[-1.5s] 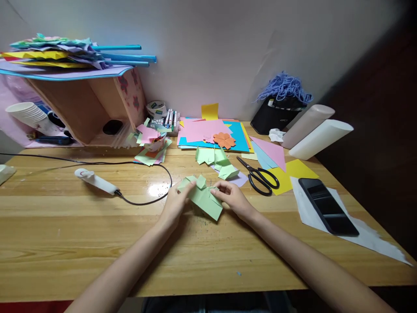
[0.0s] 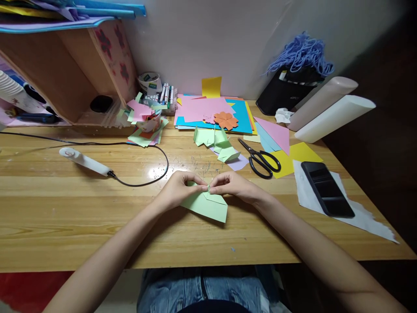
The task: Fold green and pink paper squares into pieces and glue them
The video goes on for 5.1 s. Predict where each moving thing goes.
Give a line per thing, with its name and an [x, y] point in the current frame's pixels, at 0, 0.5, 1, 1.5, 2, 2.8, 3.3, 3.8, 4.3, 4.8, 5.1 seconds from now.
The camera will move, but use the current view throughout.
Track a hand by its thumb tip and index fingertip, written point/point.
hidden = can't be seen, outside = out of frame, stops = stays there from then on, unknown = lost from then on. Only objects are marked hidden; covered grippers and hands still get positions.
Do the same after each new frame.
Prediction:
light green folded origami paper: [206, 204] [204, 208] [203, 210] [203, 211] [205, 191] [202, 199] [206, 183] [210, 188] [210, 194] [210, 194] [210, 200]
left hand: [208, 187]/[207, 189] [207, 192]/[205, 195] [208, 193]/[204, 196] [206, 195]/[204, 197] [205, 179]/[202, 183] [206, 182]/[204, 184] [204, 176]/[200, 166] [207, 182]/[203, 173] [205, 180]/[204, 183] [206, 185]/[203, 187] [205, 187]/[202, 195]
right hand: [211, 193]/[210, 192] [212, 195]/[212, 196] [212, 196]/[213, 199] [211, 196]/[212, 197] [209, 182]/[211, 183] [209, 181]/[212, 185] [215, 172]/[216, 175] [210, 179]/[210, 179] [210, 183]/[210, 185] [208, 185]/[208, 187] [209, 189]/[209, 190]

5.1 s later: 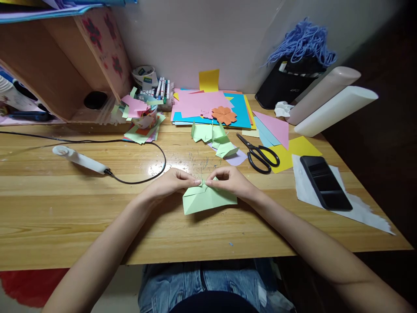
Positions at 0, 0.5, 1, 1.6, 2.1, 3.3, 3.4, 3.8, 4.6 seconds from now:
light green folded origami paper: [208, 197] [208, 198] [206, 196] [205, 195] [204, 193] [211, 196] [210, 193] [205, 180] [207, 190]
left hand: [202, 184]/[200, 191] [206, 185]/[200, 192] [201, 183]/[200, 187] [202, 183]/[198, 187] [201, 182]/[199, 187] [206, 183]/[206, 189] [204, 181]/[205, 186] [199, 170]/[198, 175] [206, 182]/[205, 185]
right hand: [206, 185]/[207, 186] [206, 187]/[207, 186] [206, 184]/[207, 185] [205, 184]/[206, 186] [207, 182]/[208, 184] [210, 180]/[207, 183] [211, 176]/[208, 177] [212, 172]/[212, 172] [211, 180]/[211, 182]

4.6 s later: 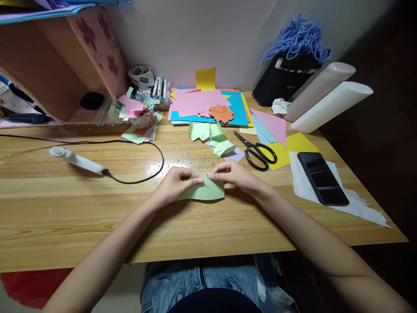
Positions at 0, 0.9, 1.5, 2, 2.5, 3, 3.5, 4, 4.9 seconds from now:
light green folded origami paper: [205, 189] [205, 194] [206, 191] [201, 180] [205, 191] [202, 193] [198, 185] [198, 179] [196, 180]
left hand: [204, 181]/[203, 184] [204, 182]/[201, 187] [204, 181]/[202, 184] [199, 171]/[195, 174] [204, 176]/[202, 184] [199, 170]/[200, 177] [201, 173]/[200, 167] [202, 178]/[197, 167] [201, 175]/[197, 166]
right hand: [209, 178]/[209, 181] [210, 182]/[212, 189] [206, 178]/[205, 180] [207, 172]/[206, 172] [208, 170]/[207, 169] [211, 179]/[196, 172] [210, 179]/[196, 166] [210, 167]/[211, 169] [205, 179]/[215, 183]

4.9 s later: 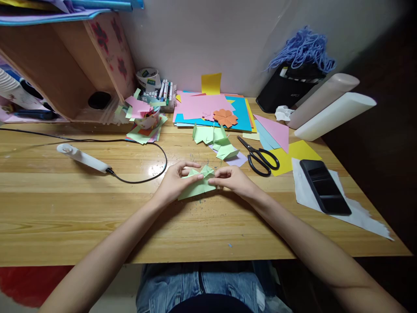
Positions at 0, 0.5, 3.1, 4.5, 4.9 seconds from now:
light green folded origami paper: [199, 182] [199, 182] [217, 146] [226, 154] [225, 155]
left hand: [205, 177]/[200, 168] [206, 180]/[200, 169] [220, 146]/[212, 138] [230, 152]/[224, 144] [230, 154]/[226, 145]
right hand: [208, 182]/[217, 186] [207, 182]/[215, 185] [226, 131]/[217, 131] [234, 158]/[233, 154] [234, 160]/[234, 156]

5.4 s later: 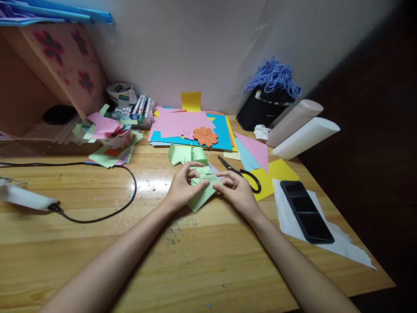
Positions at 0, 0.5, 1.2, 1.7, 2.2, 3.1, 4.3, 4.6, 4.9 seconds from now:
light green folded origami paper: [203, 188] [209, 197] [221, 199] [212, 175] [215, 178] [208, 183] [213, 187] [211, 190] [209, 187]
left hand: [209, 182]/[204, 167] [207, 175]/[212, 179] [216, 189]/[209, 189] [205, 173]/[199, 173] [211, 178]/[214, 190] [211, 180]/[205, 193] [212, 182]/[208, 194] [213, 186]/[209, 196] [213, 186]/[210, 190]
right hand: [214, 185]/[216, 178] [218, 180]/[218, 182] [216, 182]/[217, 184] [217, 184]/[217, 178] [226, 178]/[223, 176] [224, 185]/[210, 168] [222, 181]/[220, 184] [220, 184]/[217, 185] [221, 186]/[222, 189]

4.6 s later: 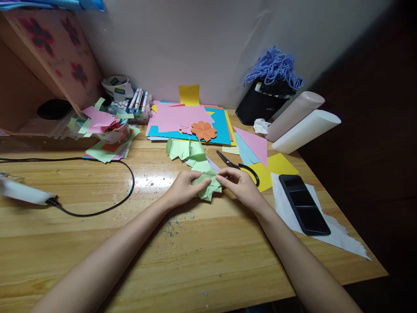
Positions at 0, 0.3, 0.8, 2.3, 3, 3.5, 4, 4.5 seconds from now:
light green folded origami paper: [208, 184] [206, 181] [206, 184] [206, 171] [209, 174] [211, 171] [207, 176] [203, 176]
left hand: [210, 180]/[206, 190] [211, 180]/[207, 184] [211, 182]/[208, 185] [210, 179]/[204, 167] [214, 186]/[211, 166] [211, 181]/[209, 167] [207, 171]/[203, 177] [205, 167]/[203, 174]
right hand: [217, 178]/[215, 180] [218, 180]/[219, 183] [218, 176]/[218, 179] [217, 175]/[218, 180] [215, 177]/[219, 183] [217, 176]/[220, 180] [225, 178]/[211, 168] [220, 181]/[207, 172]

